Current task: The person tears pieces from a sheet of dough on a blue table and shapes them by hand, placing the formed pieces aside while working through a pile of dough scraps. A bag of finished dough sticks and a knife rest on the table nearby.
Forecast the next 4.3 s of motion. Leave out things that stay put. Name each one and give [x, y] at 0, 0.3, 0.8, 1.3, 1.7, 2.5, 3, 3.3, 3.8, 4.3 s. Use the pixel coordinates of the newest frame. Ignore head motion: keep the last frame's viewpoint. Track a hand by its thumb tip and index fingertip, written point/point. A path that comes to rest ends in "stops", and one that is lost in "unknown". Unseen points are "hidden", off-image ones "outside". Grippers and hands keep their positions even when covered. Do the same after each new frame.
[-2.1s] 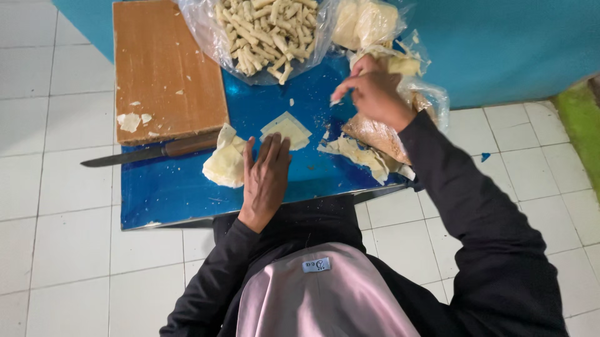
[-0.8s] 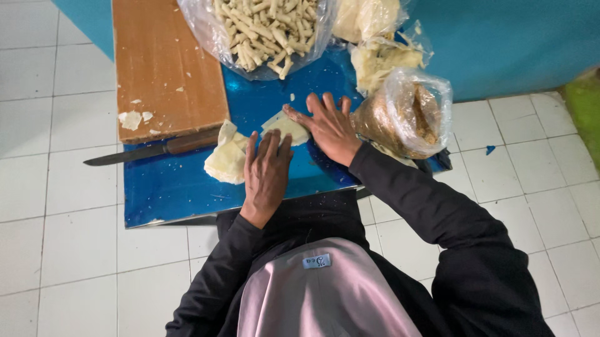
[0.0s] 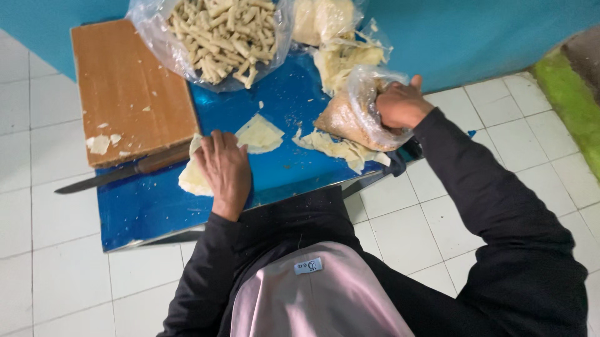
thin dough wrapper 1: [261, 137] [261, 137] [261, 137] [256, 138] [245, 142] [244, 146] [244, 139] [245, 141] [248, 134] [247, 137]
left hand: [245, 149]/[233, 141] [247, 147]/[244, 139] [244, 144]/[242, 126] [256, 152]/[253, 129] [246, 148]/[245, 134] [243, 146]/[248, 142] [246, 134]/[246, 134] [245, 144]/[246, 140] [249, 137]/[247, 130] [253, 140]/[249, 132]
right hand: [399, 121]/[394, 121] [387, 120]/[386, 120] [258, 137]/[265, 138] [294, 153]/[276, 137] [285, 136]/[272, 139] [260, 155]/[266, 144] [261, 140]/[259, 135] [255, 145]/[254, 136] [255, 139]/[254, 134] [259, 134]/[262, 128]

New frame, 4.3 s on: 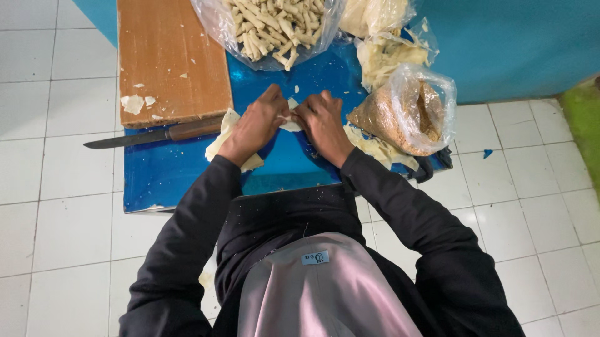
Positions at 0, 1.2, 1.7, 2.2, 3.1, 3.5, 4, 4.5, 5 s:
thin dough wrapper 1: [290, 116] [303, 104] hidden hidden hidden hidden hidden hidden hidden
thin dough wrapper 2: [292, 126] [292, 126] [308, 111] [302, 139] [302, 141] [292, 142] [295, 141] [294, 139] [289, 139]
left hand: [286, 123]/[284, 113] [272, 112]/[270, 106] [292, 103]/[290, 91] [271, 139]/[263, 122] [275, 148]/[267, 124] [286, 149]/[276, 124] [293, 157]/[285, 132] [288, 153]/[285, 143] [283, 151]/[286, 143]
right hand: [293, 117]/[296, 112] [314, 102]/[307, 102] [429, 80]/[425, 90] [417, 120]/[418, 115] [345, 122]/[344, 119] [300, 146]/[294, 141] [322, 153]/[310, 143] [329, 133]/[317, 131] [305, 153]/[302, 134]

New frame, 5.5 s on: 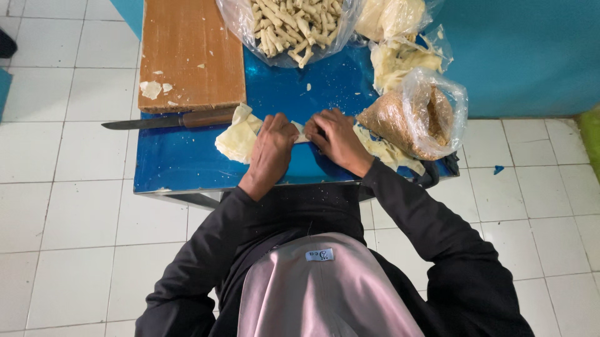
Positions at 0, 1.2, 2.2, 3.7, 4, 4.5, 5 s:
stack of pale dough wrappers: [238, 136] [238, 136] [238, 136] [259, 138] [259, 140] [250, 145] [238, 141]
thin dough wrapper 2: [300, 134] [297, 135] [288, 125] hidden hidden hidden hidden
left hand: [293, 136]/[293, 136] [293, 137]/[291, 136] [272, 128]/[272, 118] [266, 136]/[252, 125] [254, 139]/[245, 126] [240, 139]/[234, 133] [258, 128]/[254, 126]
right hand: [307, 136]/[312, 132] [301, 142]/[304, 136] [308, 128]/[294, 121] [276, 133]/[274, 137] [318, 109]/[314, 107] [317, 126]/[305, 119] [289, 137]/[281, 126]

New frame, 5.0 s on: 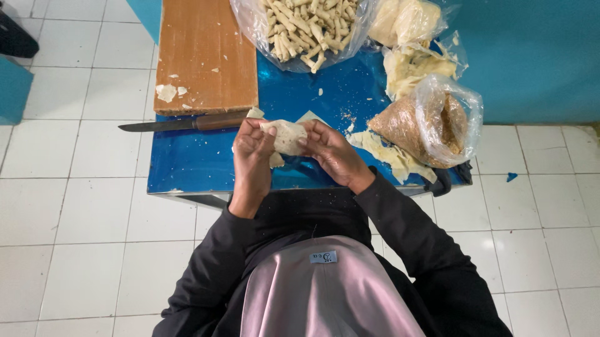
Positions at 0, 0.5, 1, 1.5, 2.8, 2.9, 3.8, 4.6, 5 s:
thin dough wrapper 4: [286, 137] [308, 136] [311, 131] stops
torn dough scrap: hidden hidden hidden [357, 143] [322, 165] [315, 173] [313, 142] hidden hidden
left hand: [273, 128]/[269, 126] [296, 136]/[289, 122] [311, 161]/[308, 141] [324, 163]/[327, 144] [312, 160]/[313, 154] [308, 166]/[311, 161] [296, 147]/[307, 127] [318, 168]/[318, 139] [318, 167]/[319, 136]
right hand: [302, 138]/[295, 127] [318, 135]/[323, 116] [324, 128]/[320, 111] [371, 145]/[365, 134] [334, 157]/[332, 151] [323, 171]/[325, 158] [319, 141]/[329, 142] [391, 114]/[383, 111] [411, 65]/[408, 62]

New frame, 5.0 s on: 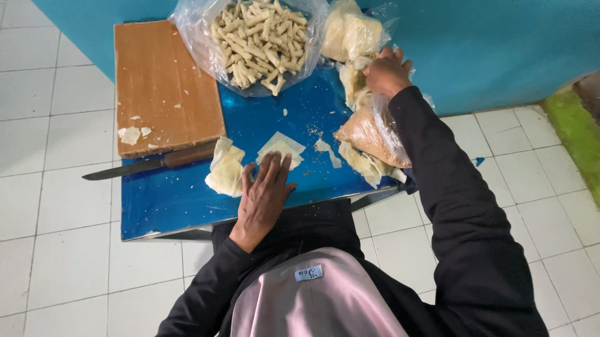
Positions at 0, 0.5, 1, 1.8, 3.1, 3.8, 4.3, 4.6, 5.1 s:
left hand: [293, 186]/[289, 156] [292, 187]/[281, 157] [291, 187]/[282, 159] [292, 185]/[282, 162] [255, 156]/[261, 144] [262, 163]/[255, 158] [270, 160]/[269, 154] [276, 173]/[273, 155] [275, 165]/[276, 150]
right hand: [366, 77]/[362, 74] [363, 75]/[360, 77] [302, 154]/[277, 149] [301, 141]/[275, 126] [415, 136]/[416, 135] [327, 138]/[330, 138] [297, 163]/[282, 158] [311, 170]/[285, 155] [323, 165]/[308, 165]

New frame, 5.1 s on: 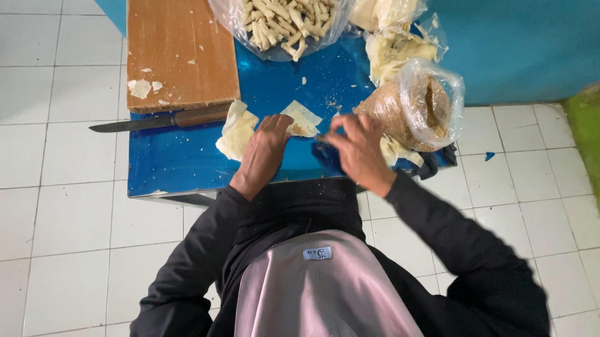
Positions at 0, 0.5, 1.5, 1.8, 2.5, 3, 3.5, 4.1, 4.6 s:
left hand: [289, 137]/[292, 121] [285, 137]/[290, 124] [288, 122]/[287, 123] [290, 130]/[288, 125] [292, 121]/[288, 117] [290, 124]/[290, 115] [287, 124]/[285, 108] [281, 121]/[274, 114] [288, 112]/[285, 106]
right hand: [338, 142]/[322, 140] [309, 144]/[304, 131] [297, 132]/[299, 127] [295, 126]/[298, 121] [298, 127]/[301, 120] [300, 124]/[302, 117] [315, 123]/[301, 109] [312, 113]/[308, 110] [404, 34]/[409, 34]

